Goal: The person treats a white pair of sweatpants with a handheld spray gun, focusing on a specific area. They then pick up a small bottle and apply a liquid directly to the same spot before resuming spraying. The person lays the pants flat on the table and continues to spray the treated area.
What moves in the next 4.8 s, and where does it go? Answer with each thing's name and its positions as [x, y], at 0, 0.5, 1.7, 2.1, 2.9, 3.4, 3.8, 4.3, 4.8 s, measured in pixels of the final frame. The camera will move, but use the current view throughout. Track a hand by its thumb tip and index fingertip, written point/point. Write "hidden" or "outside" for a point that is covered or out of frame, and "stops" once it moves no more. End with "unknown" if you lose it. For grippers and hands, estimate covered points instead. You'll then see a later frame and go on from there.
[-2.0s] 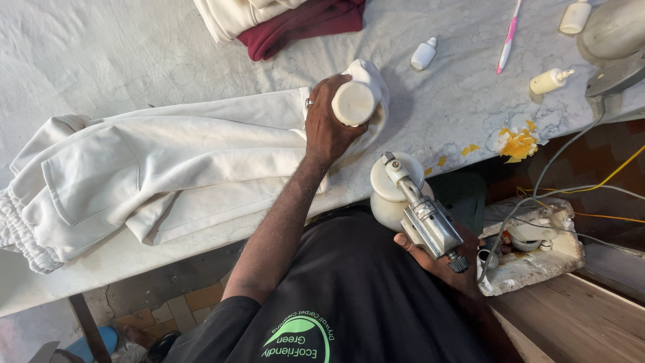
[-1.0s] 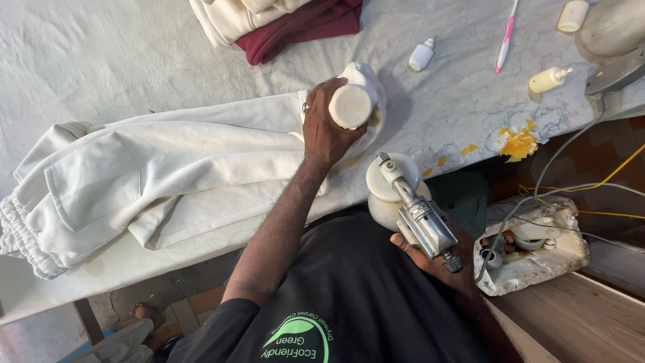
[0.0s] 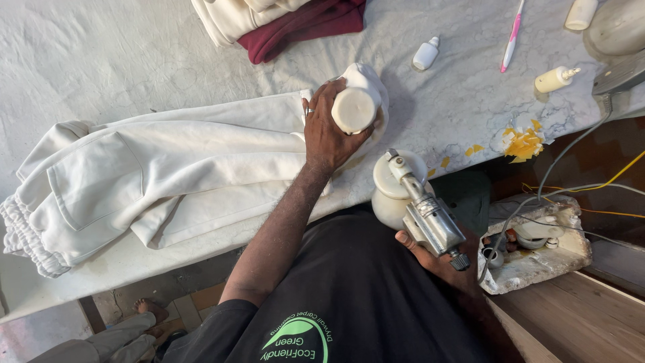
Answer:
metal spray gun with white tank: [415, 204] [418, 204] [418, 209] [416, 211] [415, 205] [414, 200] [413, 187] [405, 187] [405, 183]
left hand: [376, 127]/[343, 83] [378, 140]/[341, 84] [375, 128]/[339, 86] [374, 122]/[337, 83] [374, 120]/[334, 73] [371, 117]/[318, 68] [369, 108]/[339, 67] [365, 111]/[333, 70] [364, 118]/[323, 68]
right hand: [398, 238]/[417, 221] [398, 237]/[420, 220] [398, 242]/[419, 228] [401, 243]/[419, 228] [398, 237]/[418, 221] [402, 234]/[417, 217] [399, 224]/[415, 217] [394, 223]/[410, 207] [399, 219]/[412, 205]

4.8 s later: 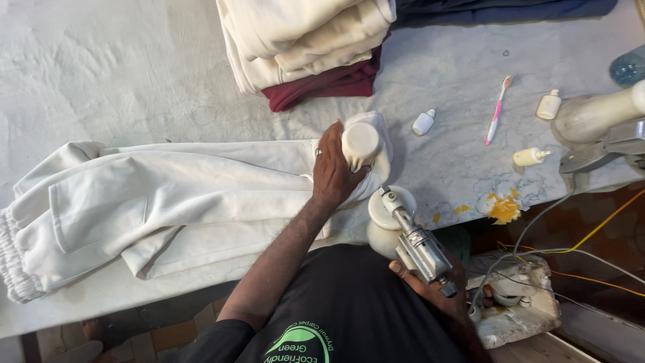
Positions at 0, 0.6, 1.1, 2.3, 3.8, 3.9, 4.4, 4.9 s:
white sweatpants: [188, 202] [188, 200] [195, 198] [306, 177] [201, 198] [197, 197] [189, 196] [191, 195]
metal spray gun with white tank: [407, 236] [411, 234] [438, 194] [463, 171] stops
small cream squeeze bottle with pointed nozzle: [529, 156] [529, 156] [529, 156] [529, 156] [494, 196] [463, 190] [408, 158] [391, 150]
left hand: [368, 170]/[337, 124] [374, 175]/[326, 134] [373, 167]/[332, 127] [365, 159]/[357, 117] [359, 160]/[332, 119] [356, 162]/[332, 121] [378, 164]/[357, 118] [379, 169]/[359, 125]
right hand: [395, 268]/[408, 255] [396, 269]/[405, 260] [418, 216]/[422, 207] outside [483, 206]/[496, 182] [452, 199]/[465, 174] [398, 166]/[408, 146] [387, 153]/[392, 134]

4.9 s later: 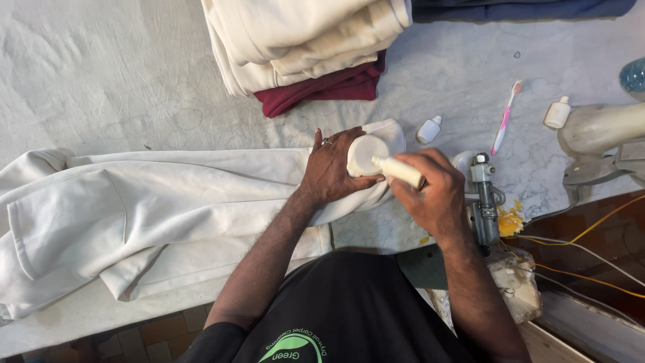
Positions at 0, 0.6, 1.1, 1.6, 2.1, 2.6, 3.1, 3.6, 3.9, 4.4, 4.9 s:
white sweatpants: [176, 214] [174, 213] [176, 212] [174, 213] [174, 213] [172, 213] [176, 218] [187, 223] [188, 221] [197, 228] [182, 226]
metal spray gun with white tank: [480, 199] [480, 199] [480, 199] [480, 199] [480, 199] [480, 199] [480, 199] [480, 199] [480, 199] [473, 206] [501, 289]
small cream squeeze bottle with pointed nozzle: [400, 171] [394, 177] [395, 172] [408, 164] [401, 172] [397, 168] [435, 170] [540, 184] [523, 172] stops
left hand: [382, 183]/[361, 133] [373, 184]/[360, 131] [372, 184]/[341, 141] [370, 182]/[348, 141] [371, 182]/[346, 140] [364, 186]/[342, 151] [371, 186]/[338, 144] [383, 165]/[347, 101] [370, 184]/[335, 114] [378, 167]/[346, 116] [388, 180]/[361, 137]
right hand: [394, 173]/[400, 152] [390, 177]/[394, 157] [393, 172]/[395, 152] [401, 169]/[407, 149] [396, 174]/[401, 155] [396, 172]/[400, 152] [431, 179]/[435, 157] [521, 176]/[548, 170] [503, 168]/[534, 160] [428, 215]/[444, 194] [468, 287]/[479, 265]

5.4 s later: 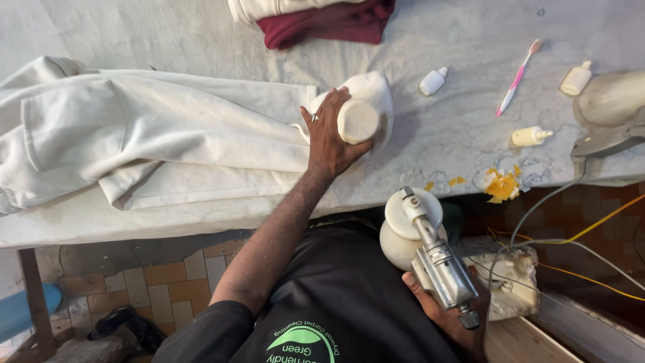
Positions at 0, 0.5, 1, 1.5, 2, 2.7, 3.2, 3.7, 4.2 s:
metal spray gun with white tank: [425, 248] [423, 259] [427, 263] [426, 267] [430, 260] [420, 251] [419, 239] [420, 243] [413, 243]
left hand: [373, 142]/[346, 94] [379, 144]/[347, 97] [372, 144]/[345, 97] [371, 138]/[344, 95] [374, 117]/[341, 81] [372, 126]/[341, 67] [374, 119]/[355, 78] stops
right hand: [408, 278]/[429, 269] [406, 286]/[428, 278] [406, 291]/[427, 283] [409, 292]/[428, 285] [417, 296]/[418, 282] [407, 280]/[420, 267] [404, 271]/[422, 257] [400, 272]/[421, 261] [401, 281]/[405, 268]

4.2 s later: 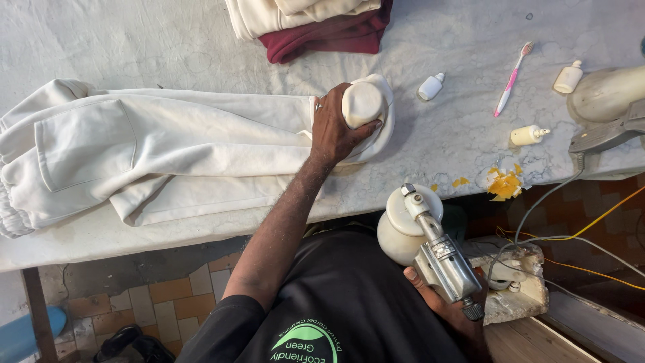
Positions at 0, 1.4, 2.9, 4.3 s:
left hand: [379, 128]/[352, 87] [367, 131]/[352, 88] [381, 128]/[346, 77] [362, 134]/[337, 78]
right hand: [412, 283]/[416, 270] [414, 286]/[422, 277] [412, 271]/[423, 257] [406, 267]/[420, 256]

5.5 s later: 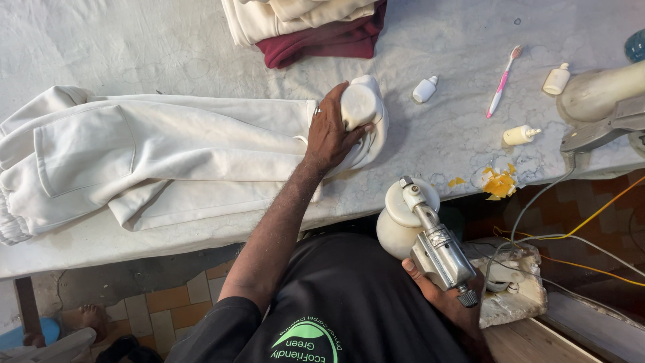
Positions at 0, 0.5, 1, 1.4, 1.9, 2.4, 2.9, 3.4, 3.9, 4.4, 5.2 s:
white sweatpants: [179, 156] [180, 156] [179, 156] [173, 153] [181, 155] [171, 164] [158, 153] [171, 151] [232, 184] [246, 176] [196, 124]
metal spray gun with white tank: [421, 235] [422, 230] [413, 229] [463, 170] [475, 131] stops
left hand: [371, 129]/[345, 83] [366, 134]/[341, 83] [365, 135]/[334, 87] [361, 139]/[320, 97] [331, 138]/[318, 112] [322, 140]/[336, 133] [312, 133]/[330, 125] [356, 116]/[335, 94] [363, 101]/[333, 114] [358, 94]/[335, 104] [356, 95]/[330, 108]
right hand: [404, 267]/[416, 259] [409, 276]/[406, 262] [403, 269]/[408, 255] [440, 189]/[452, 181] [444, 193]/[468, 183] [367, 165]/[378, 145] [324, 191]/[336, 165] [289, 206]/[301, 171] [376, 181]/[377, 170] stops

